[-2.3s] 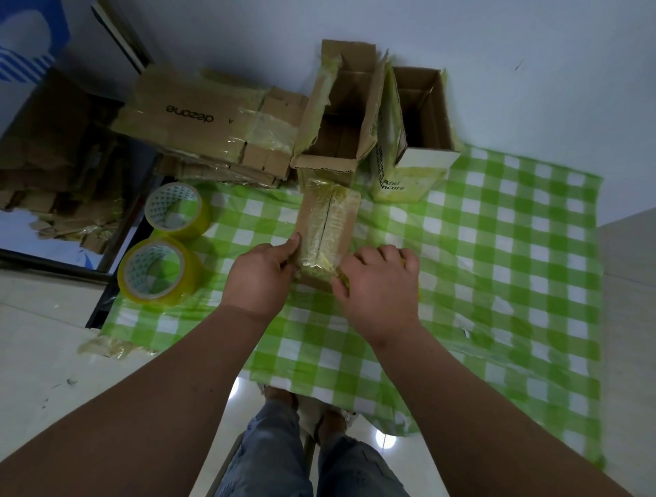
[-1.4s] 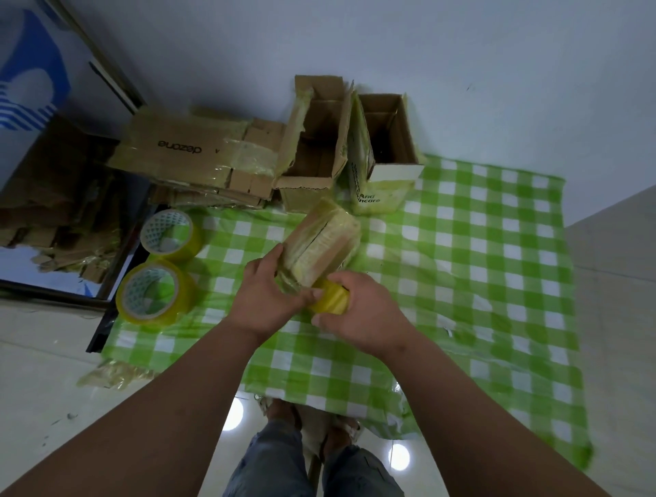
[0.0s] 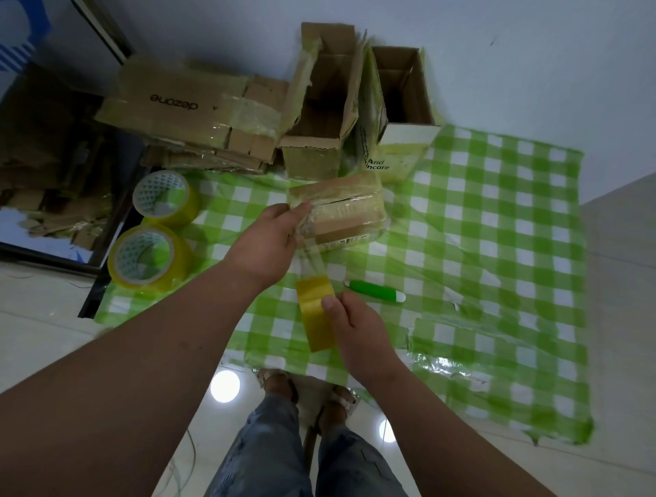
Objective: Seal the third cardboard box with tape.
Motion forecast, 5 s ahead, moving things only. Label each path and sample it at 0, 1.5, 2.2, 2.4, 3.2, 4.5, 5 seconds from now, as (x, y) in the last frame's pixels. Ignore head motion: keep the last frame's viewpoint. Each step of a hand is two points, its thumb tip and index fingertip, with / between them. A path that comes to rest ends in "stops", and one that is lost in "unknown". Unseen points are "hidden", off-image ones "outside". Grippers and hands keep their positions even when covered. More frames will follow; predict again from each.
green utility knife: (375, 291) (351, 267) (312, 264) (316, 262) (329, 257) (376, 271) hidden
left hand: (293, 233)/(306, 199) (301, 279)/(302, 276) (308, 278)/(301, 278) (307, 279)/(300, 279) (299, 276)/(289, 279) (296, 250)/(275, 212) (300, 250)/(301, 211)
right hand: (325, 295)/(333, 322) (358, 273)/(349, 263) (318, 255)/(325, 260) (322, 251)/(331, 255) (337, 248)/(343, 255) (306, 268)/(310, 280) (332, 264)/(337, 277)

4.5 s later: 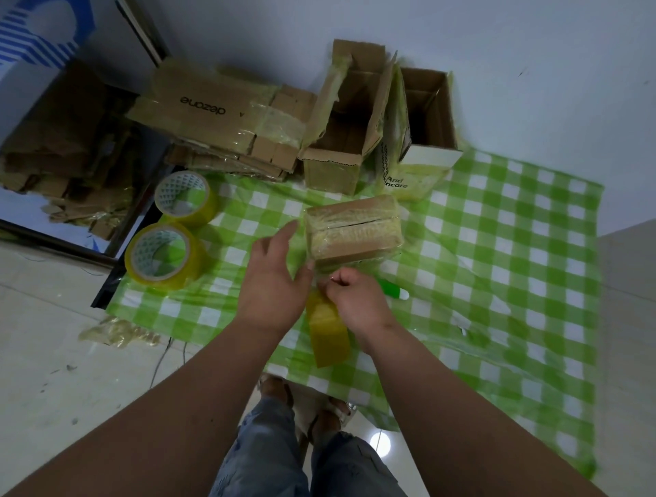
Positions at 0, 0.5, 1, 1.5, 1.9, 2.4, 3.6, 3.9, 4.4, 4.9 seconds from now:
small taped cardboard box: (353, 230) (351, 226) (351, 224) (351, 228) (351, 226) (335, 228) (338, 239) stops
yellow tape roll: (328, 330) (338, 324) (375, 289) (379, 290) (379, 290) (380, 295) (363, 330) (362, 342) (363, 340) (344, 314)
left hand: (310, 261)/(293, 221) (313, 260)/(318, 222) (318, 261)/(320, 223) (295, 260)/(316, 223) (311, 260)/(319, 219) (289, 241)/(285, 210) (319, 241)/(317, 226) (352, 292)/(351, 288) (340, 281)/(336, 291) (305, 270)/(303, 282)
right hand: (318, 279)/(322, 292) (345, 277)/(348, 291) (379, 242)/(384, 251) (388, 248)/(391, 257) (389, 246)/(389, 254) (381, 243)/(388, 261) (360, 280)/(363, 294) (352, 280)/(351, 293) (348, 293)/(352, 268) (353, 331)/(358, 328)

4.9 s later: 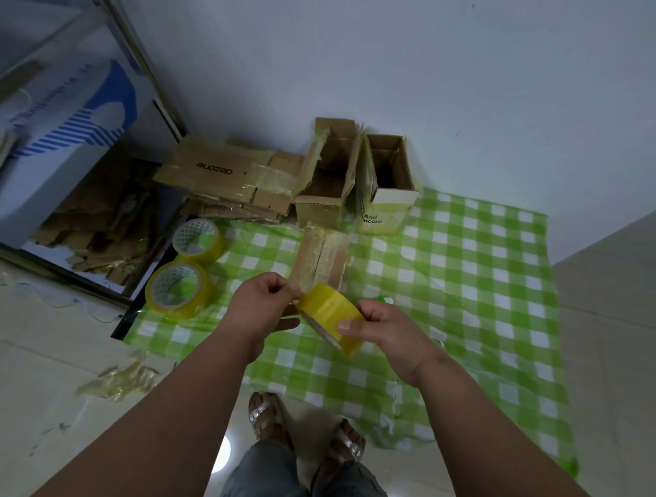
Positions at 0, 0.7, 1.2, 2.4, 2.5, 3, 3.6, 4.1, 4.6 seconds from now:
yellow tape roll: (330, 319) (355, 322) (382, 319) (357, 311) (357, 312) (354, 308) (350, 303) hidden hidden
left hand: (297, 287)/(296, 297) (271, 284)/(273, 290) (271, 282)/(274, 285) (287, 284)/(281, 296) (288, 283)/(280, 296) (287, 284)/(294, 280) (297, 295)/(300, 283) (295, 292)/(301, 272) (306, 291)/(303, 278)
right hand: (336, 326)/(341, 329) (360, 302)/(368, 314) (364, 289)/(371, 299) (350, 291)/(367, 307) (350, 291)/(366, 306) (351, 296)/(346, 294) (336, 305)/(345, 292) (339, 299)/(349, 292) (328, 298)/(347, 294)

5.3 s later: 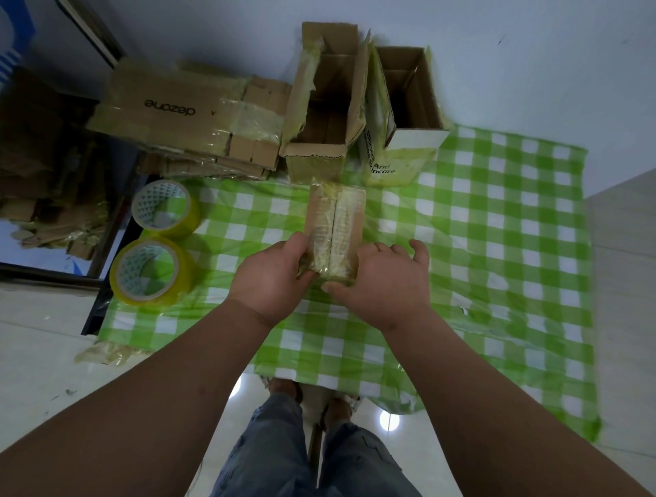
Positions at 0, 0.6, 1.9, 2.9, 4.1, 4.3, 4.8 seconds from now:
small taped cardboard box: (334, 232) (334, 230) (348, 239) (338, 228) (340, 236) stops
yellow tape roll: hidden hidden (329, 321) (327, 338) stops
green utility knife: hidden hidden (388, 276) (388, 276) (385, 288) (389, 288) (353, 292)
left hand: (314, 268)/(304, 251) (310, 266)/(302, 253) (325, 260)/(300, 214) (309, 254)/(297, 209) (320, 305)/(311, 305) stops
right hand: (326, 279)/(359, 261) (338, 274)/(358, 265) (330, 310)/(327, 289) (333, 328)/(335, 339) (411, 302)/(394, 284) (402, 296)/(398, 284) (357, 285)/(341, 277)

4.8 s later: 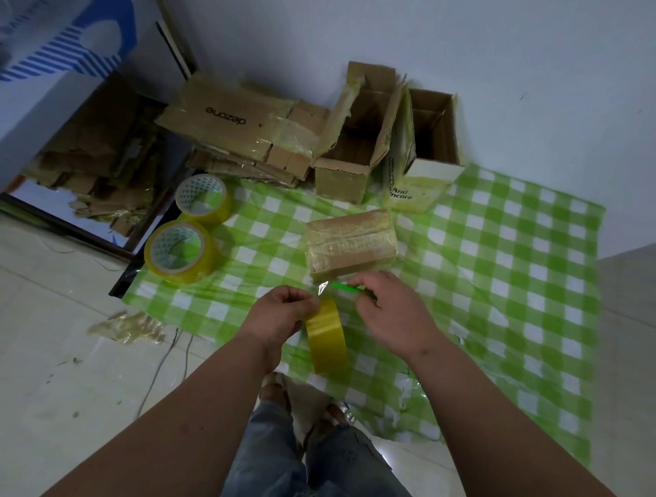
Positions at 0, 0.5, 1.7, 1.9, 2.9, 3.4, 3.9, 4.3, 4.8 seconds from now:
yellow tape roll: (326, 336) (326, 336) (325, 335) (326, 335) (326, 342) (343, 333) (353, 329) (349, 325) (346, 325)
green utility knife: (352, 290) (327, 288) (357, 281) (369, 289) (395, 286) stops
left hand: (319, 303)/(313, 301) (320, 301)/(313, 300) (311, 296)/(307, 301) (315, 294)/(312, 299) (325, 285)/(326, 241) (321, 282)/(323, 240) (317, 278)/(328, 242) (318, 283)/(328, 242) (318, 277)/(325, 240)
right hand: (358, 290)/(345, 281) (336, 282)/(335, 285) (370, 274)/(368, 282) (381, 300)/(371, 283) (325, 297)/(328, 301) (354, 295)/(357, 297) (357, 292)/(361, 293) (353, 288)/(357, 290) (350, 287)/(354, 288)

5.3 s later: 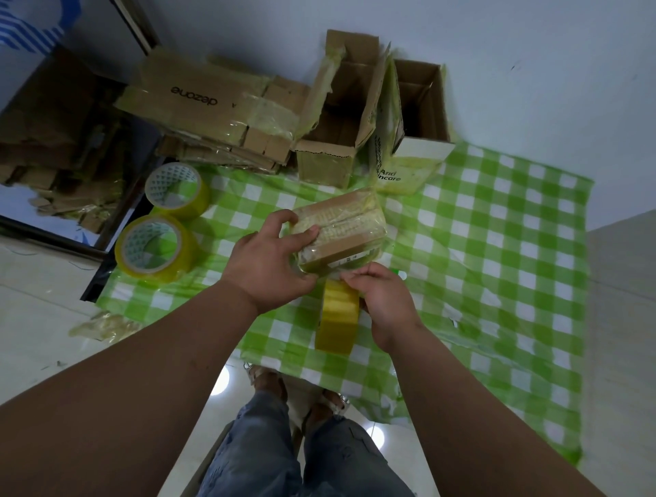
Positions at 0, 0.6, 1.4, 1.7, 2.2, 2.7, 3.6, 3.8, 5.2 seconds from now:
yellow tape roll: (337, 316) (335, 316) (332, 319) (334, 324) (331, 331) (324, 338) (329, 315) (323, 322) (323, 322)
left hand: (316, 276)/(315, 229) (290, 262)/(313, 224) (324, 276)/(318, 256) (339, 291)/(329, 262) (344, 303)/(334, 281) (320, 310)/(324, 310) (287, 299)/(289, 287) (288, 260)/(278, 249) (311, 176)/(308, 182)
right hand: (340, 276)/(345, 281) (339, 278)/(342, 280) (338, 280)/(339, 284) (340, 287)/(343, 292) (347, 286)/(339, 289) (337, 290)/(339, 319) (307, 340)/(304, 303) (345, 289)/(350, 273) (395, 199)/(394, 214)

